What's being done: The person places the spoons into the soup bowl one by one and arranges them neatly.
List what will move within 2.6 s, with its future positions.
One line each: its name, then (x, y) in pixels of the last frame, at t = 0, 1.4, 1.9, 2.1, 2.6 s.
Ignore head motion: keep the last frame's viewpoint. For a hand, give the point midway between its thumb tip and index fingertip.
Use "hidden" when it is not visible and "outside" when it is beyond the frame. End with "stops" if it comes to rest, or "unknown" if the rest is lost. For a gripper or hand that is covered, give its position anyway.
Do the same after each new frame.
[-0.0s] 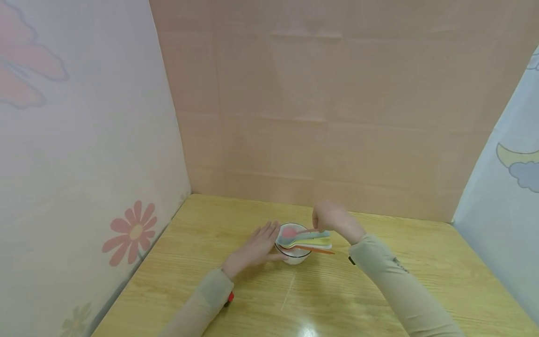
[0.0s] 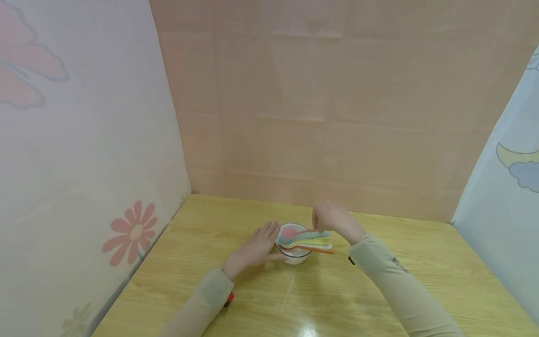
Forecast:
right hand: (326, 232) (324, 233) (327, 233) (329, 233) (339, 238)

